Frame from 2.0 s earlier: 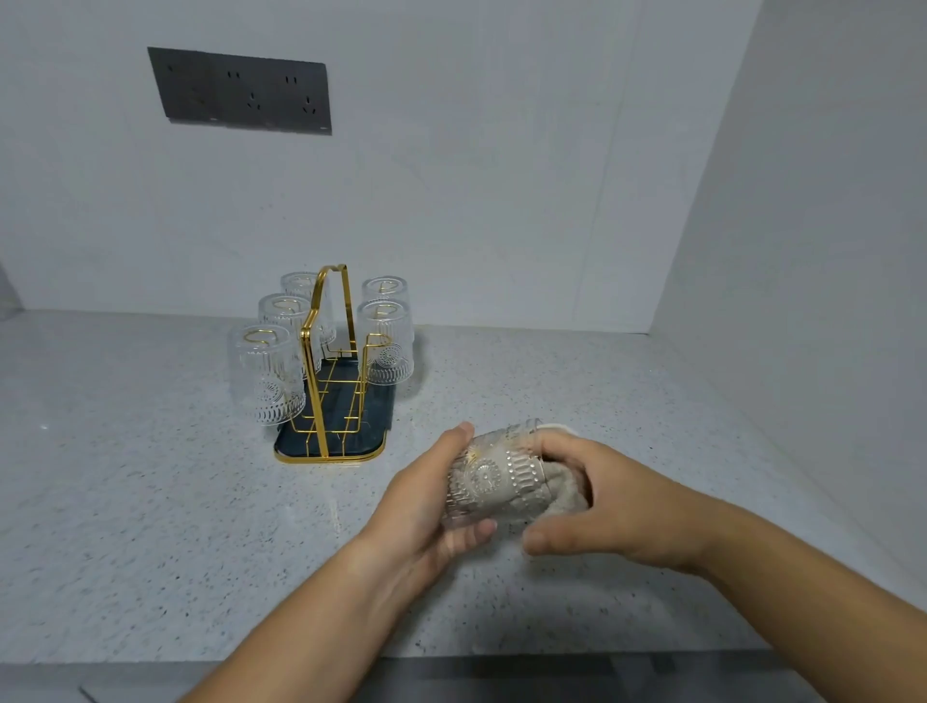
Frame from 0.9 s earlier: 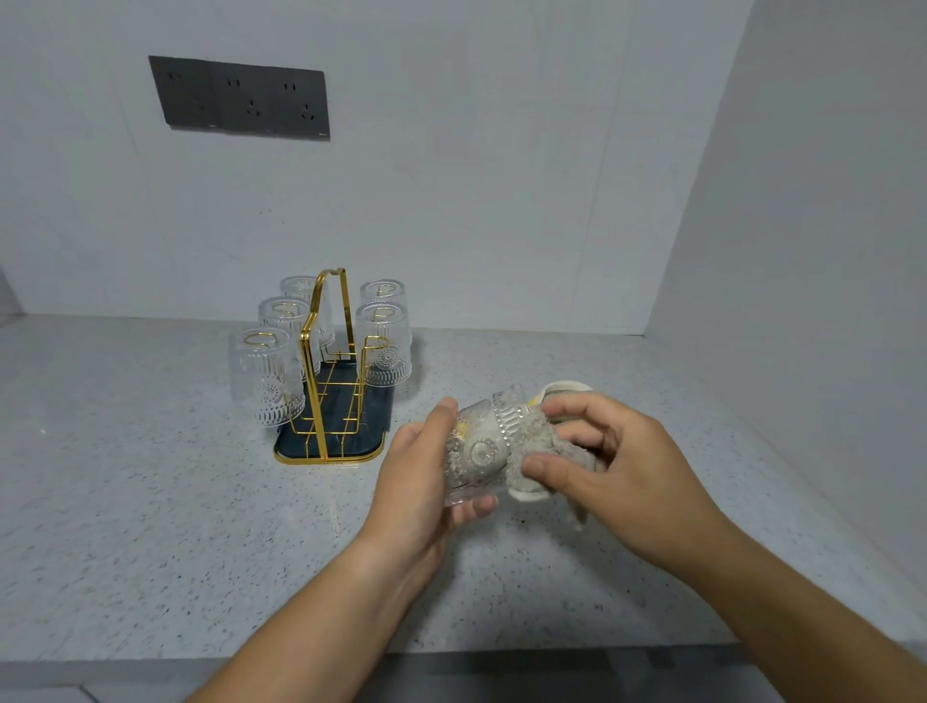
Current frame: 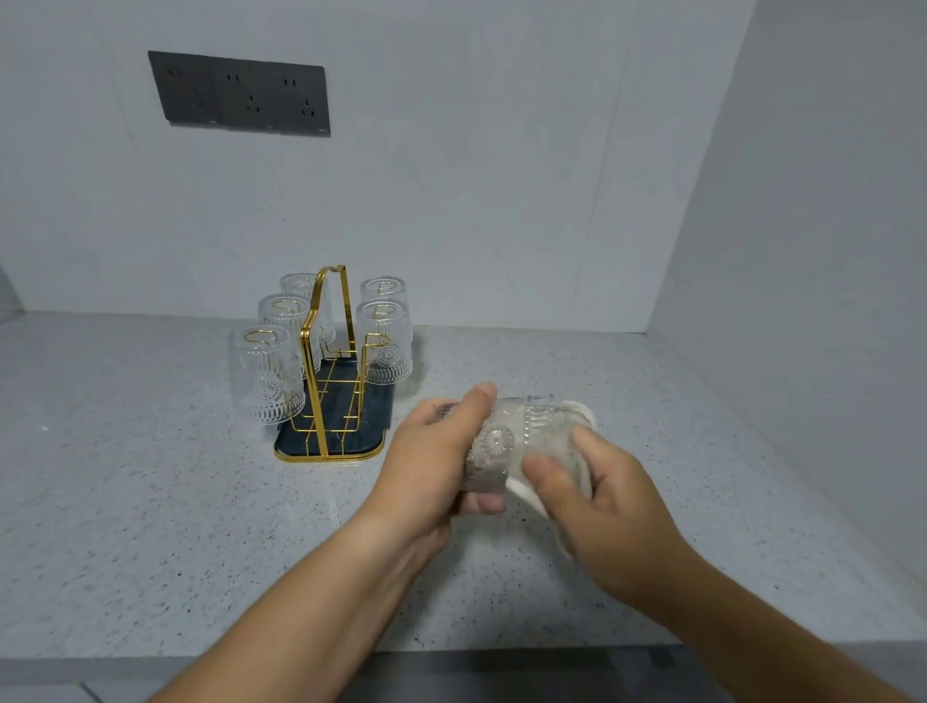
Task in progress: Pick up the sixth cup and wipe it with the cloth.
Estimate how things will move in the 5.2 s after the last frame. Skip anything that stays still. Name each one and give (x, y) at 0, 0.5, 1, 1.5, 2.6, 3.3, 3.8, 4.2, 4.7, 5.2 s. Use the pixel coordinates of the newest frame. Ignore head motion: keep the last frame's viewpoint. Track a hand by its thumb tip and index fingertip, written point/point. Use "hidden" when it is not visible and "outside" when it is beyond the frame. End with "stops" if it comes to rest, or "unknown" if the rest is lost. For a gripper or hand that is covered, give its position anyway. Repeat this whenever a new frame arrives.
clear ribbed glass cup: (501, 441) (504, 441) (514, 442) (504, 460) (508, 450) (502, 462) (516, 482) (491, 466) (461, 380) (468, 391)
gray and yellow cloth: (553, 461) (563, 482) (570, 479) (561, 470) (561, 495) (562, 464) (573, 448) (595, 376) (507, 483) (514, 500)
left hand: (494, 380)/(492, 405) (512, 405)/(483, 397) (519, 402)/(499, 405) (511, 399)/(516, 433) (510, 400)/(491, 412) (515, 422)/(538, 445) (546, 510)/(557, 479) (514, 472)/(523, 454) (507, 393)/(470, 361) (516, 407)/(475, 366)
right hand: (522, 449)/(519, 473) (547, 414)/(517, 446) (553, 423)/(528, 452) (522, 498)/(545, 508) (533, 454)/(515, 472) (529, 477)/(538, 491) (541, 475)/(545, 467) (626, 352)/(610, 357) (540, 427)/(480, 425) (534, 419)/(478, 423)

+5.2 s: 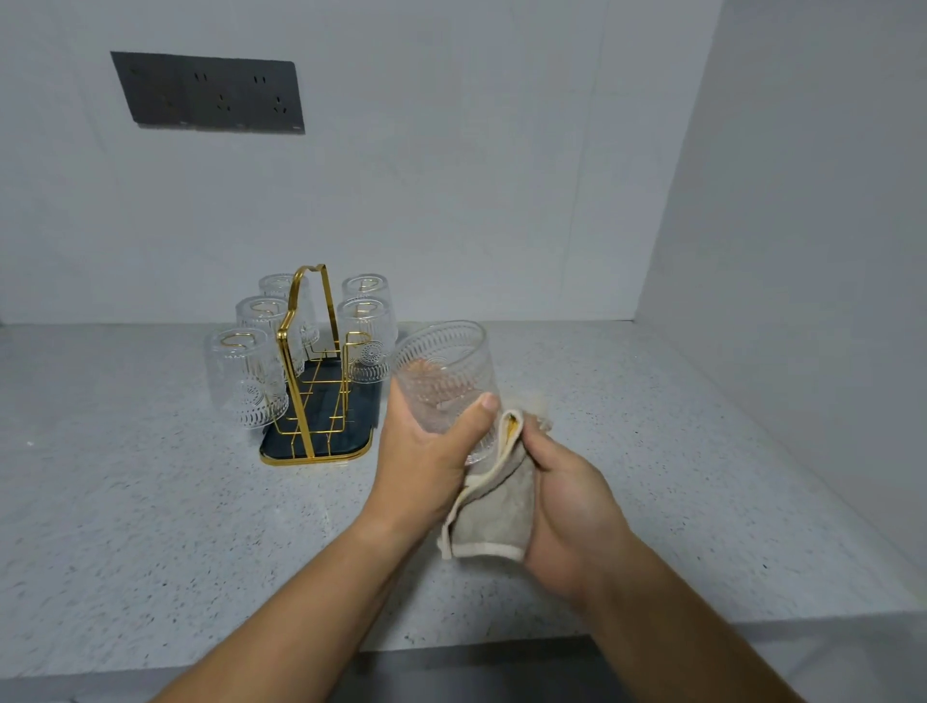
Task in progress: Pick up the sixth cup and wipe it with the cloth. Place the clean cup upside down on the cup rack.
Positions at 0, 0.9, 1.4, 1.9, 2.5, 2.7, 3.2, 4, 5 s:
clear ribbed glass cup: (448, 386) (438, 400) (446, 412) (461, 438) (434, 416) (420, 398) (431, 348) (358, 341) (354, 371)
gray and yellow cloth: (497, 493) (493, 514) (510, 510) (590, 458) (585, 475) stops
left hand: (495, 399)/(454, 359) (490, 405)/(445, 375) (488, 422)/(448, 386) (491, 430)/(471, 408) (460, 408)/(448, 386) (443, 394)/(433, 366) (379, 376)/(385, 387) (287, 280)/(321, 287) (275, 334)/(313, 325)
right hand: (516, 410)/(460, 417) (503, 436)/(466, 444) (526, 432)/(485, 449) (581, 459)/(574, 445) (486, 422)/(453, 431) (457, 409)/(412, 406) (432, 333)/(449, 335) (329, 340)/(360, 307) (323, 382)/(349, 317)

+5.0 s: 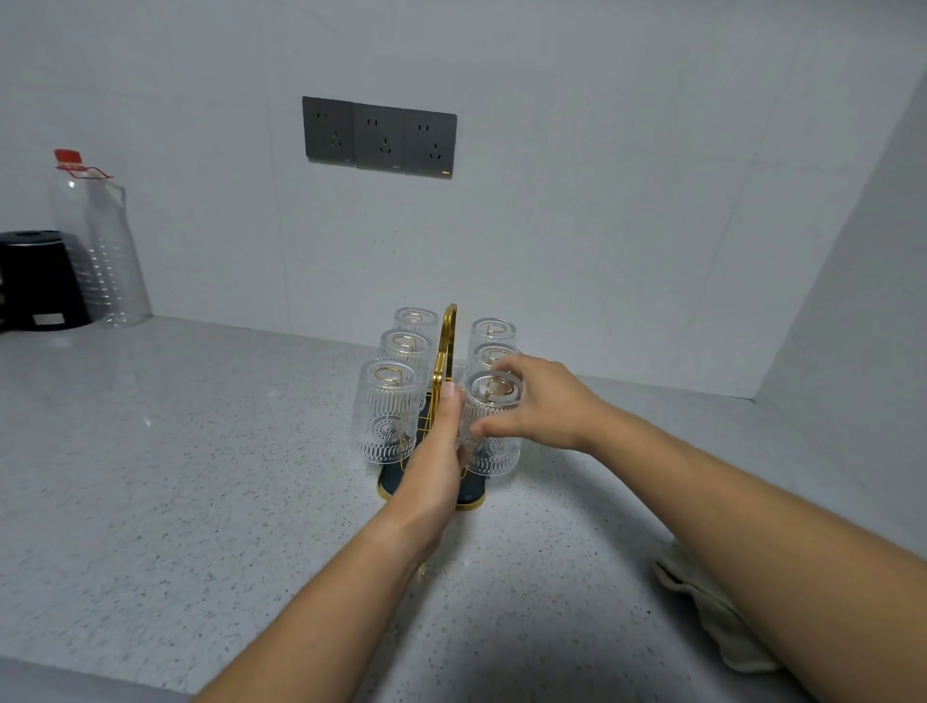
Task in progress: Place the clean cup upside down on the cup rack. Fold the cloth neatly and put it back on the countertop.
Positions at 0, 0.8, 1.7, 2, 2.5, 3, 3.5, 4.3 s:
gray and yellow cloth: (713, 606) (713, 606) (777, 608) (778, 591) (879, 603) (885, 612) outside outside
left hand: (449, 382)/(468, 372) (466, 381)/(481, 369) (689, 570)/(660, 561) (690, 511)/(701, 521) (771, 549)/(811, 513) (780, 513)/(821, 517) (843, 523)/(859, 538) outside/(902, 625)
right hand: (468, 431)/(489, 364) (474, 427)/(498, 369) (716, 538)/(716, 512) (759, 512)/(784, 541) (863, 496)/(855, 479) (868, 549)/(857, 517) (926, 564)/outside outside

